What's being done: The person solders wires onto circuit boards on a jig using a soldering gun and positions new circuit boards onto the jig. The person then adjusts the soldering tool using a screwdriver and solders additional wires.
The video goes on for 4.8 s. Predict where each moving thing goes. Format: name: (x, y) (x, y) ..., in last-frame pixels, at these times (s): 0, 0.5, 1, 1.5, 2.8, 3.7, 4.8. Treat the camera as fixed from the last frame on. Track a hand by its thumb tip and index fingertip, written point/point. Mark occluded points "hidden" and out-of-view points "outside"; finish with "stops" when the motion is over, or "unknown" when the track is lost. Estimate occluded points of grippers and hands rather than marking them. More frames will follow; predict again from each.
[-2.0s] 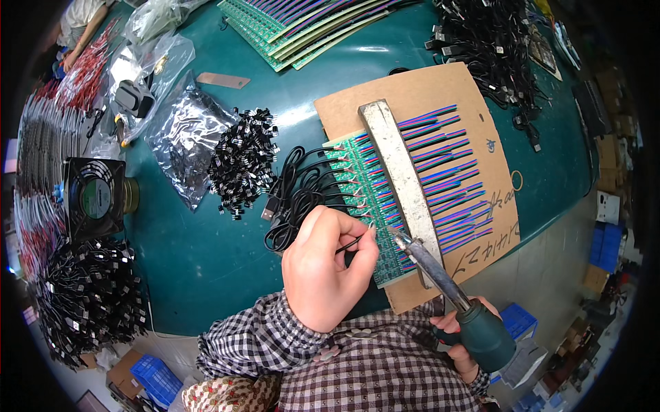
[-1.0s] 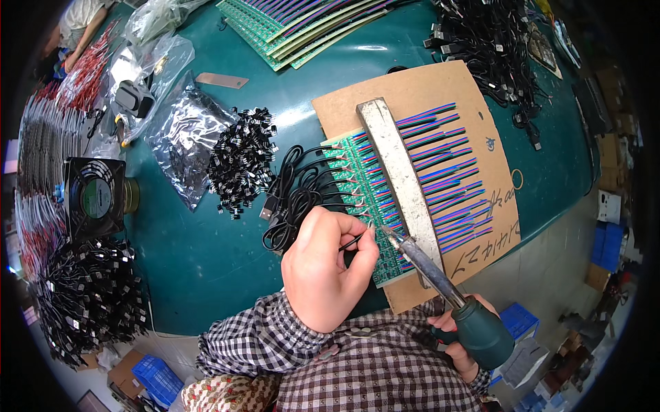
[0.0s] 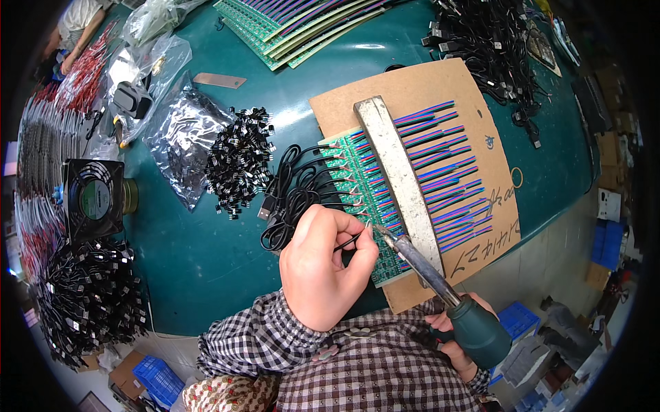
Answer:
green soldering gun: (472, 320) (473, 323) (493, 319) (535, 279) (579, 233) (519, 228) (508, 240)
black USB cable: (346, 242) (347, 242) (344, 242) (337, 243) hidden (312, 269) (312, 269)
black USB cable: hidden hidden hidden hidden (550, 235) (400, 283) (375, 318)
left hand: (363, 232)/(353, 233) (363, 230)/(354, 233) (364, 229)/(351, 233) (356, 234)/(345, 233) (522, 290)/(542, 270) (390, 301)/(394, 294) (413, 307)/(413, 296)
right hand: (431, 352)/(449, 299) (432, 351)/(442, 310) (464, 351)/(455, 314) (536, 299)/(518, 253) (566, 240)/(565, 216) (444, 276)/(469, 237) (437, 290)/(458, 257)

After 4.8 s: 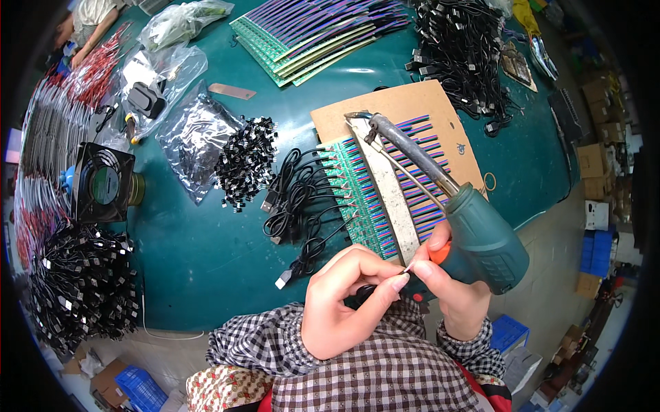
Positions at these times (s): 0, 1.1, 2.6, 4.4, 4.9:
green soldering gun: (475, 219) (477, 240) (473, 305) (463, 307) (459, 308)
black USB cable: (364, 294) (368, 298) (340, 228) stops
left hand: (397, 284)/(397, 273) (402, 286)/(402, 276) (352, 227)/(346, 223) (350, 229)/(344, 223) unknown
right hand: (417, 266)/(434, 237) (415, 281)/(436, 246) (445, 327)/(453, 292) (427, 327)/(438, 309) (422, 332)/(433, 311)

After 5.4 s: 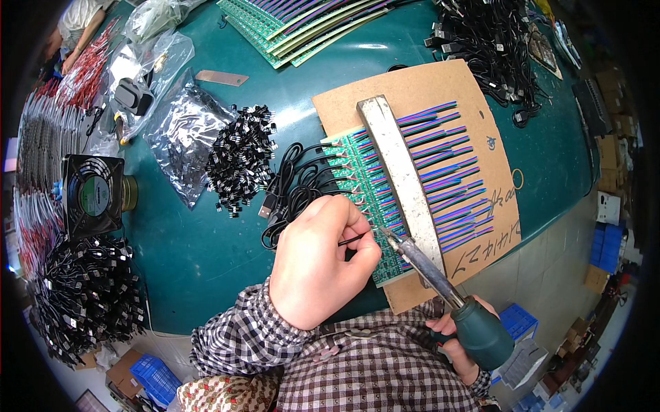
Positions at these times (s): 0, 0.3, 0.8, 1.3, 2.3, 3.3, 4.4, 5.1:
green soldering gun: (475, 321) (479, 323) (486, 323) (479, 327) (473, 329) (541, 271) (569, 250) (560, 233)
black USB cable: (351, 241) (351, 240) (344, 253) (346, 244) (348, 244) (337, 251) hidden (318, 297)
black USB cable: hidden hidden hidden hidden hidden hidden (531, 211) (466, 322)
left hand: (362, 239)/(354, 232) (361, 236)/(356, 232) (368, 240)/(359, 237) (367, 241)/(359, 237) (367, 241)/(359, 237) (364, 242)/(354, 239) (521, 195)/(538, 186) (414, 365)/(434, 353)
right hand: (433, 349)/(447, 321) (441, 348)/(457, 310) (455, 348)/(457, 303) (439, 354)/(447, 319) (428, 354)/(445, 314) (535, 289)/(517, 252) (567, 257)/(555, 230) (497, 277)/(522, 237)

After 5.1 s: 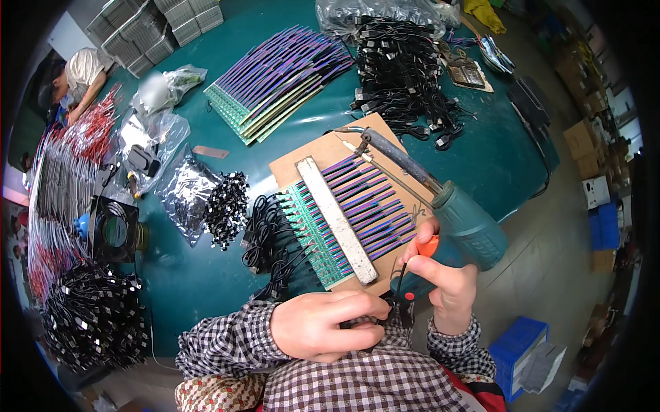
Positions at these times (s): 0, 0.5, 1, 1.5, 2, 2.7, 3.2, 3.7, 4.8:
green soldering gun: (460, 213) (447, 236) (444, 233) (444, 234) (436, 247) (446, 273) (447, 311) (432, 321) (433, 321)
black USB cable: (392, 299) (378, 281) (380, 282) (380, 279) (342, 307) (298, 283) (304, 259) stops
left hand: (359, 342)/(375, 331) (376, 291)/(376, 281) (374, 290)/(376, 282) (373, 288)/(373, 279) (367, 291)/(362, 284) (321, 275)/(317, 273) (315, 261)/(310, 256) stops
right hand: (409, 260)/(423, 226) (384, 271)/(406, 247) (392, 277)/(402, 247) (389, 266)/(403, 247) (383, 281)/(393, 257) (403, 302)/(411, 286) (415, 334)/(417, 316) (393, 350)/(406, 314) (392, 348)/(403, 316)

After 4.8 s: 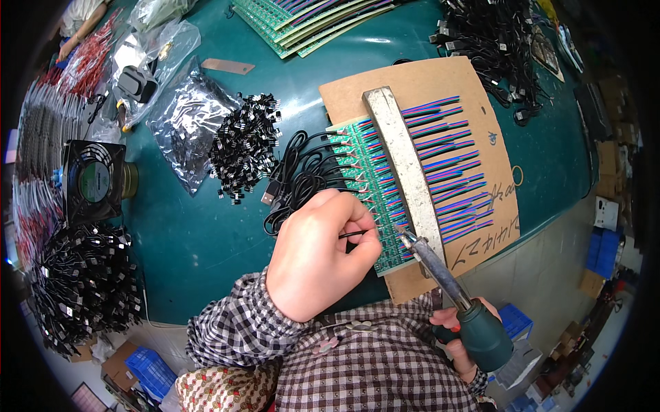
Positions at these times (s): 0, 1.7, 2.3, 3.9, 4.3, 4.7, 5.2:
green soldering gun: (480, 325) (469, 330) (473, 332) (466, 329) (468, 330) (471, 333) (480, 332)
right hand: (433, 349)/(447, 309) (425, 350)/(447, 319) (426, 355)/(450, 310) (422, 346)/(442, 323) (423, 348)/(445, 315) (424, 351)/(446, 319) (432, 350)/(443, 325)

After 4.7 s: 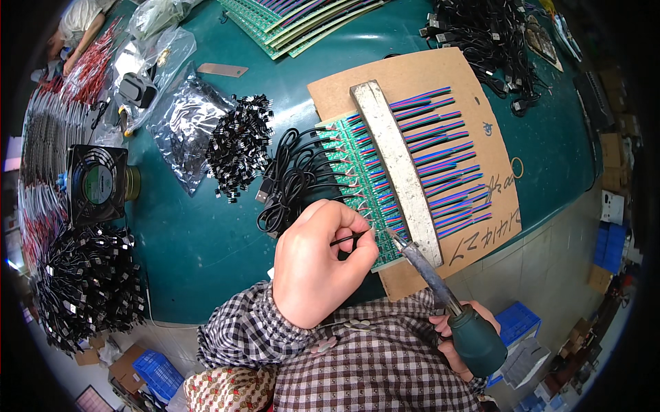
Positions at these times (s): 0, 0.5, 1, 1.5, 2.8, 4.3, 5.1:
green soldering gun: (472, 331) (481, 330) (536, 286) (563, 248) (568, 245) hidden hidden
black USB cable: (344, 239) (345, 239) (342, 239) hidden (329, 300) hidden hidden
left hand: (364, 234)/(357, 232) (366, 233)/(357, 231) (363, 234)/(353, 233) (492, 179)/(507, 157) (471, 300)/(482, 272) (462, 255)/(469, 254) (462, 268)/(471, 272)
right hand: (424, 350)/(447, 316) (431, 349)/(444, 323) (529, 306)/(517, 260) (566, 258)/(556, 226) (503, 269)/(530, 235) (431, 246)/(427, 221) (438, 261)/(445, 209)

